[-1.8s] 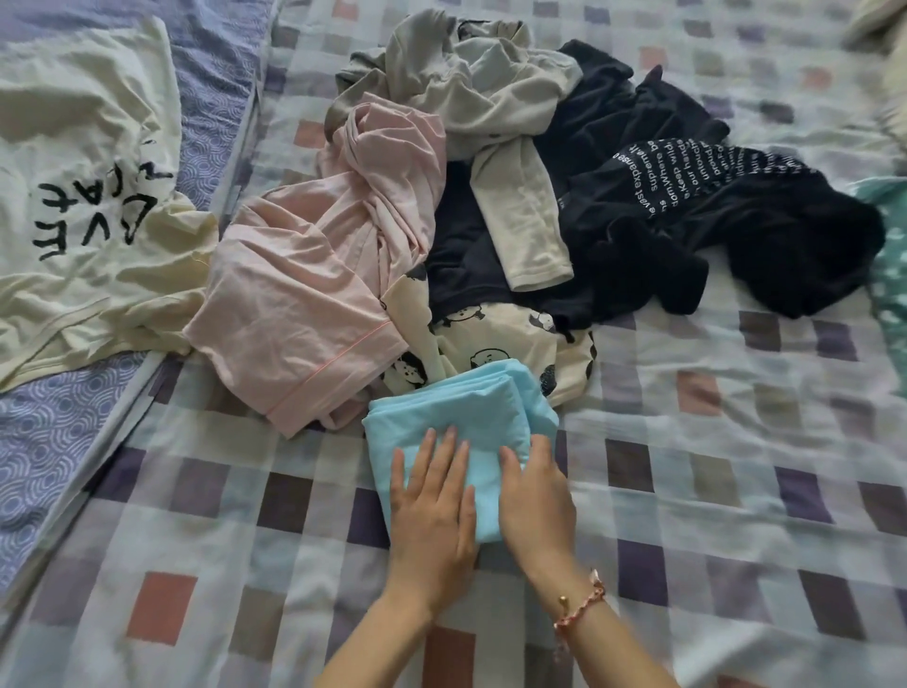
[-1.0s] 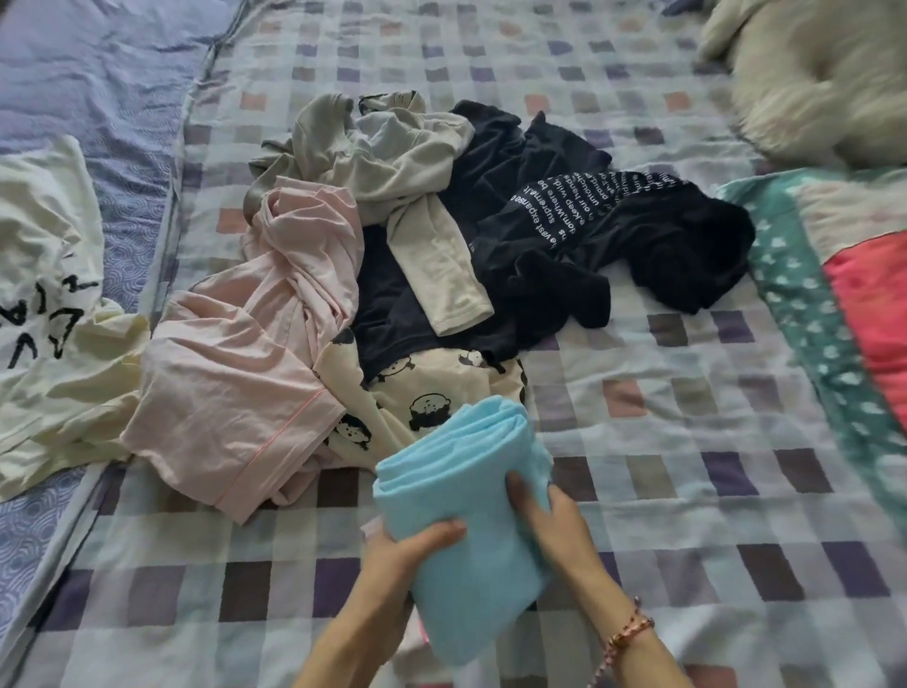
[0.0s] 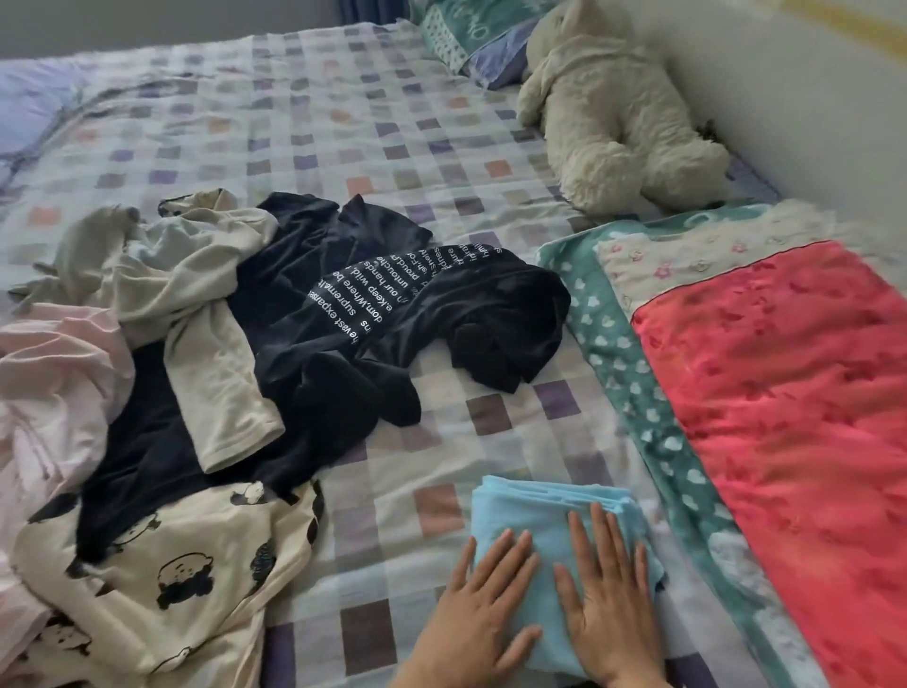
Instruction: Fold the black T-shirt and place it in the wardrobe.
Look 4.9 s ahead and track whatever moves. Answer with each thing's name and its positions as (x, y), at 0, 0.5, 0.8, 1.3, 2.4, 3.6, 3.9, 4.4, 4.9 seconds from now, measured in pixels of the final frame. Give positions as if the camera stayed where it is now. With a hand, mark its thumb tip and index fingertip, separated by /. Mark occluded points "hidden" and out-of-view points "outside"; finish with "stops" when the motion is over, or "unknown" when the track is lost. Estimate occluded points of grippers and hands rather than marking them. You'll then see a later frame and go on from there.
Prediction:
light blue T-shirt: (558, 567) (586, 535) stops
black T-shirt with white text: (418, 319) (418, 319) (389, 325) (171, 463) (144, 535) (279, 495) (319, 502) (308, 464) (251, 427)
left hand: (533, 622)/(534, 548) (288, 375)/(278, 344) (262, 333)/(275, 337) (25, 541)/outside (312, 504)/(268, 438) (438, 491)/(453, 494) (182, 409)/(181, 392) (225, 342)/(185, 331) (81, 238)/(91, 244)
right hand: (556, 550)/(570, 499) (427, 396)/(425, 359) (373, 374)/(381, 342) (153, 669)/outside (331, 372)/(325, 365) (524, 297)/(520, 292) (467, 356)/(485, 333) (292, 335)/(317, 321) (189, 199)/(189, 199)

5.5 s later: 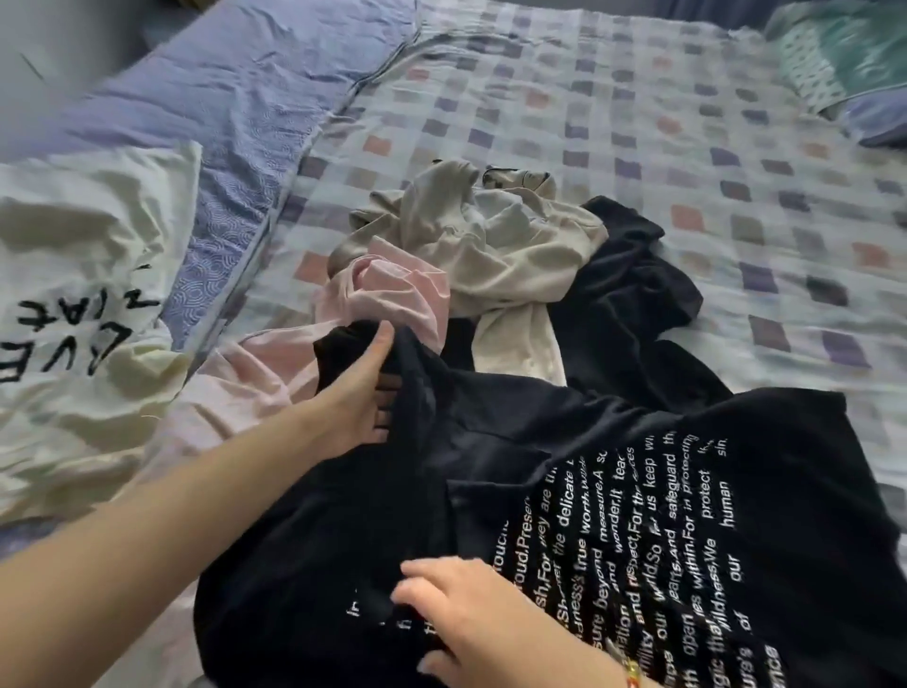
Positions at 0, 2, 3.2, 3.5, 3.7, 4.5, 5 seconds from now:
black T-shirt with white text: (567, 532) (579, 544) (573, 599) (568, 615) (559, 625) (552, 629) (517, 529)
left hand: (405, 328)/(421, 387) (355, 319)/(362, 331) (346, 462)/(339, 489) (333, 684)/(316, 680) outside outside/(358, 603) (301, 479)/(282, 529)
right hand: outside/(399, 599) (836, 477)/(862, 487) (438, 469)/(439, 464) (457, 662)/(459, 670) outside outside/(430, 665) (494, 421)/(506, 410)

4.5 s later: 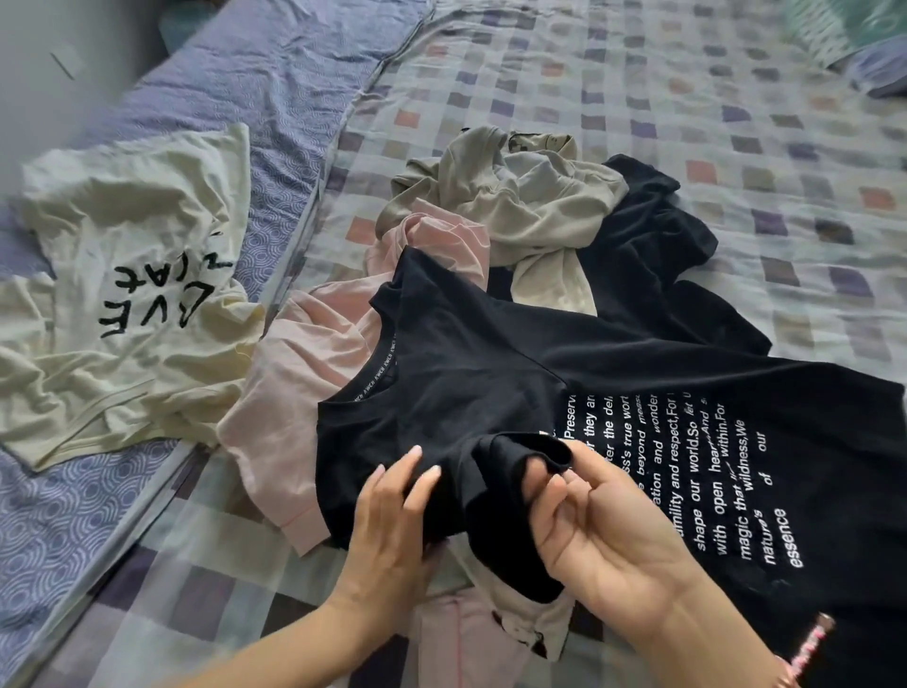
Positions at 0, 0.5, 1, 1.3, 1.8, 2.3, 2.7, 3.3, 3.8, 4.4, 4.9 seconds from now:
black T-shirt with white text: (609, 454) (564, 425) (599, 427) (597, 439) (645, 444) (632, 424) (603, 426) (613, 421) (617, 421) (633, 423) (620, 425)
left hand: (438, 572)/(444, 472) (380, 393)/(372, 429) (475, 384)/(478, 376) (618, 538)/(638, 490) (731, 562)/(738, 557) (758, 443)/(747, 434) (758, 531)/(717, 490) (748, 403)/(735, 362) (729, 411)/(745, 397) (710, 430)/(755, 395) (797, 486)/(775, 449)
right hand: (578, 479)/(532, 453) (540, 340)/(547, 336) (634, 535)/(635, 479) (847, 581)/(848, 567) outside/(852, 626) outside outside (872, 419)/(890, 434) (882, 425)/(892, 429) outside (890, 444)/(901, 473)

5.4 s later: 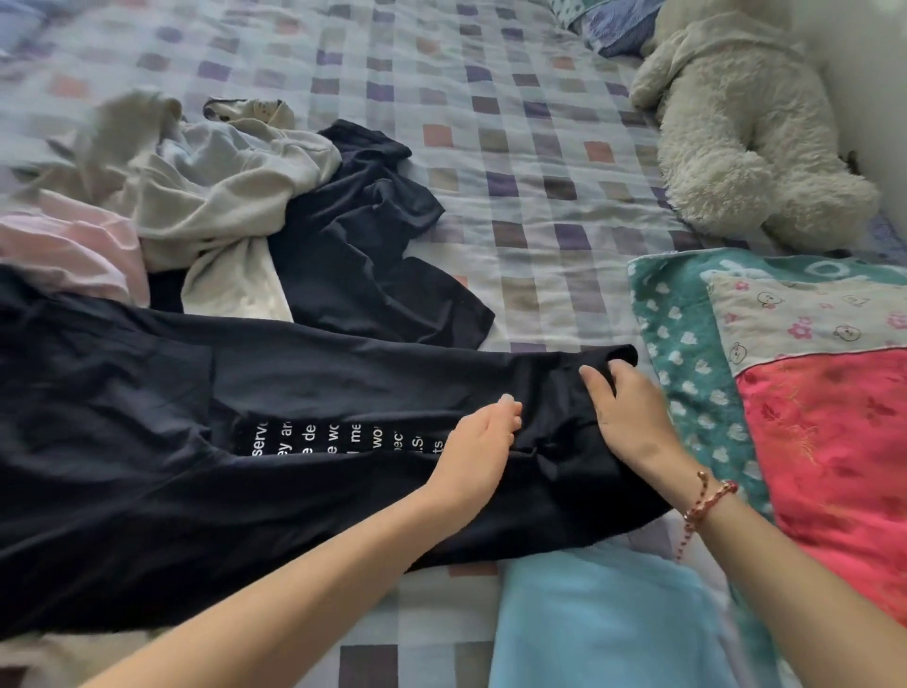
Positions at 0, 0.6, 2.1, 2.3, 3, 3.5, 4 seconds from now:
black T-shirt with white text: (312, 447) (55, 515) (82, 480) (41, 478) outside outside outside
left hand: (513, 396)/(532, 395) outside outside (27, 619)/outside outside outside outside
right hand: (587, 361)/(611, 395) outside (232, 521)/(254, 501) (222, 509)/(216, 523) outside (157, 595)/(155, 551) outside/(102, 646)

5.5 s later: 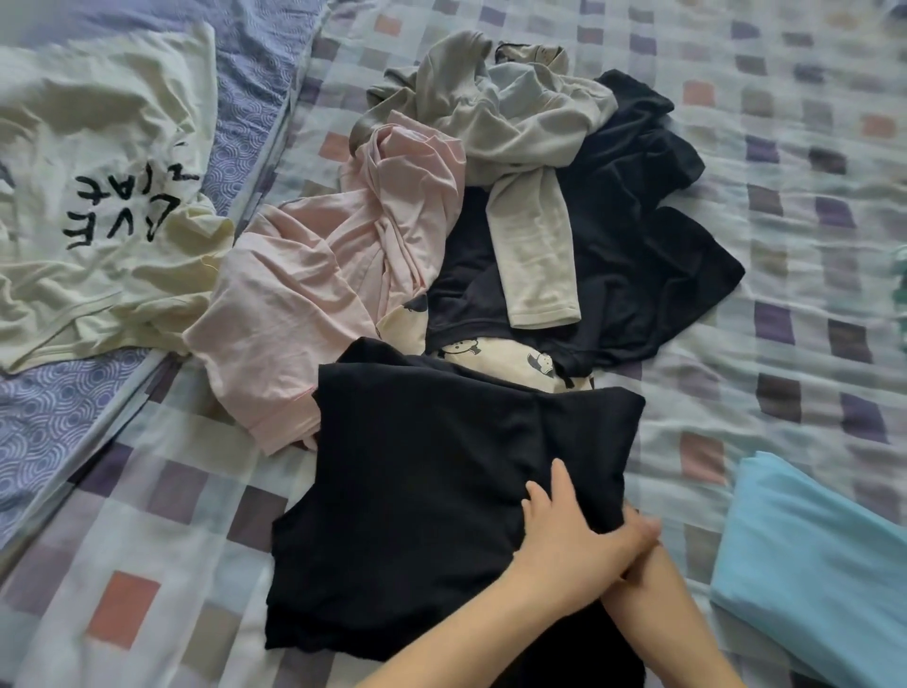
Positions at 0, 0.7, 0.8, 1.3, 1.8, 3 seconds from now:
black T-shirt with white text: (446, 511) (498, 565) (503, 566) (490, 556) (582, 495) (797, 581)
left hand: (654, 515)/(553, 450) (486, 490)/(480, 505) (499, 506)/(498, 502) (446, 530)/(425, 532) (568, 516)/(586, 498) (825, 541)/(762, 471)
right hand: (564, 530)/(564, 481) (542, 631)/(559, 620) (539, 631)/(550, 619) (546, 492)/(549, 494) (705, 522)/(711, 481) (862, 560)/(891, 531)

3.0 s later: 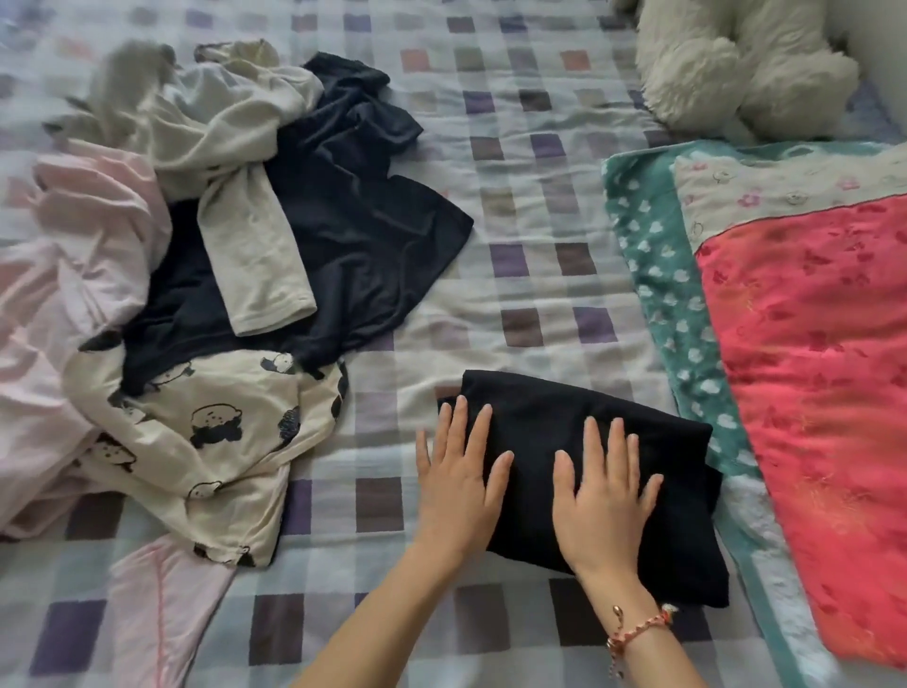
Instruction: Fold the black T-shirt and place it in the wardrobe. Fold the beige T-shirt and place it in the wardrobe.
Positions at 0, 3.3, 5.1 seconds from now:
pink garment: (64, 305) outside hidden

